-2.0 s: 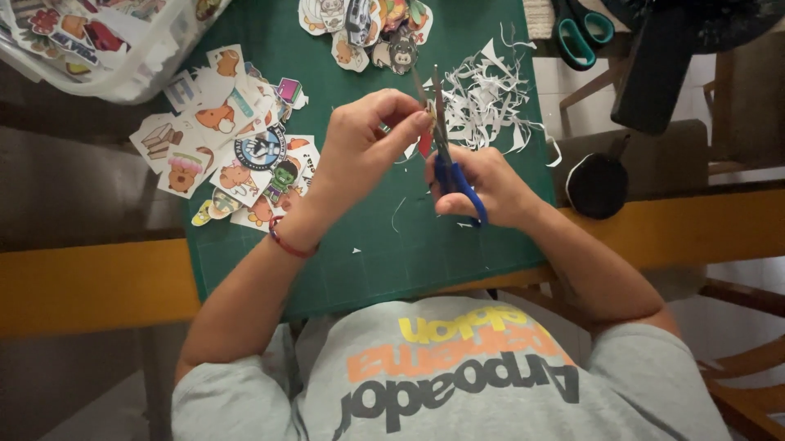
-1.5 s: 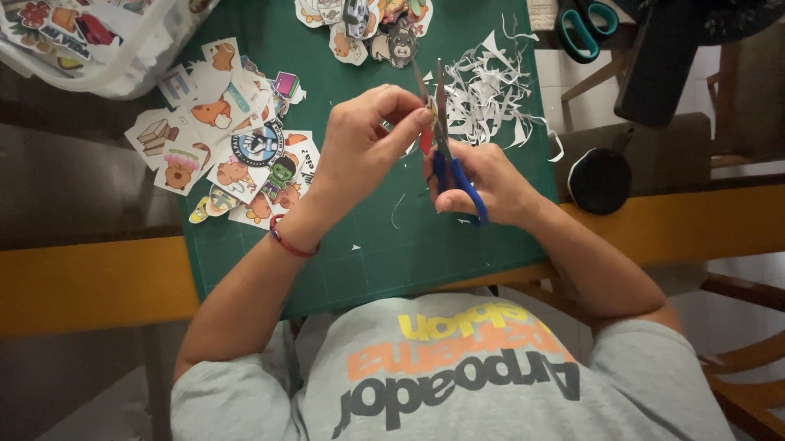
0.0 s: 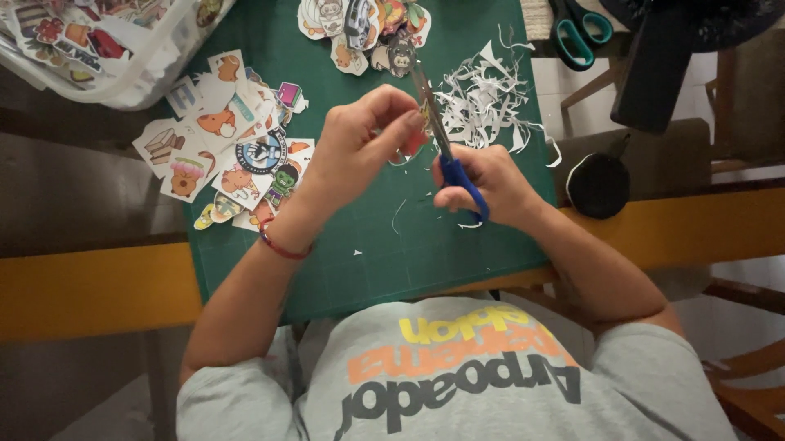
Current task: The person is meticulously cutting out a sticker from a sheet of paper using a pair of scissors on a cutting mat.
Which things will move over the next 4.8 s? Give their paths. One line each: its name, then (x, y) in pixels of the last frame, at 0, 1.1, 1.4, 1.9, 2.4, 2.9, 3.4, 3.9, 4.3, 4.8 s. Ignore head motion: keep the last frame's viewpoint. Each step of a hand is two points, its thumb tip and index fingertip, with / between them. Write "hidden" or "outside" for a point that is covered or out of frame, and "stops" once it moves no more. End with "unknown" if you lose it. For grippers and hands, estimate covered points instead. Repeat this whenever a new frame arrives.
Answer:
blue-handled scissors: (443, 147) (487, 126) (445, 151) (440, 154) stops
small red and yellow sticker: (416, 135) (435, 138) (403, 106) (404, 110) (405, 112) (408, 105) (414, 99) stops
left hand: (417, 115)/(422, 123) (446, 143)/(448, 143) (416, 115)/(416, 121) (417, 118)/(407, 129) (418, 119)/(409, 131) (418, 117)/(406, 133) (421, 114)/(411, 126) (419, 112)/(404, 129) (419, 112)/(402, 131) (424, 118)/(414, 129)
right hand: (431, 201)/(440, 185) (455, 153)/(456, 150) (430, 200)/(430, 171) (429, 211)/(429, 181) (431, 210)/(428, 180) (432, 213)/(433, 190) stops

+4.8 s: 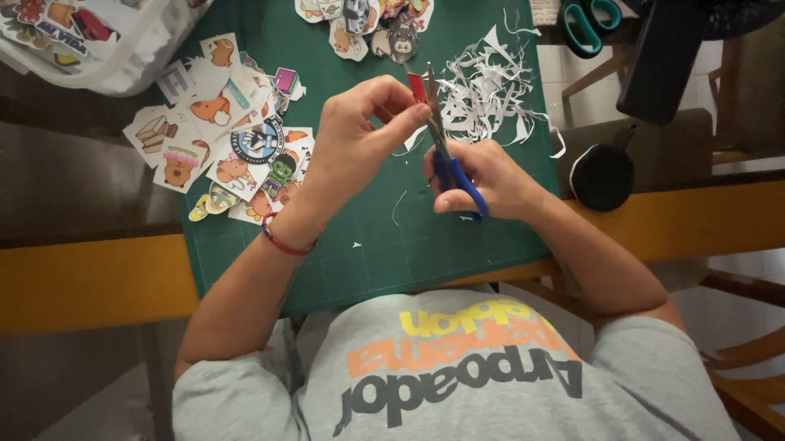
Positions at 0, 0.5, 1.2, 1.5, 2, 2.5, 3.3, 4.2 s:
small red and yellow sticker: (420, 92) (419, 106) (439, 121) (445, 122) (429, 115) (421, 93) (421, 95) (424, 99)
left hand: (428, 109)/(418, 119) (433, 117)/(428, 124) (452, 133)/(452, 144) (451, 133)/(449, 149) (438, 123)/(436, 129) (426, 106)/(421, 118) (425, 108)/(415, 119) (429, 108)/(424, 118)

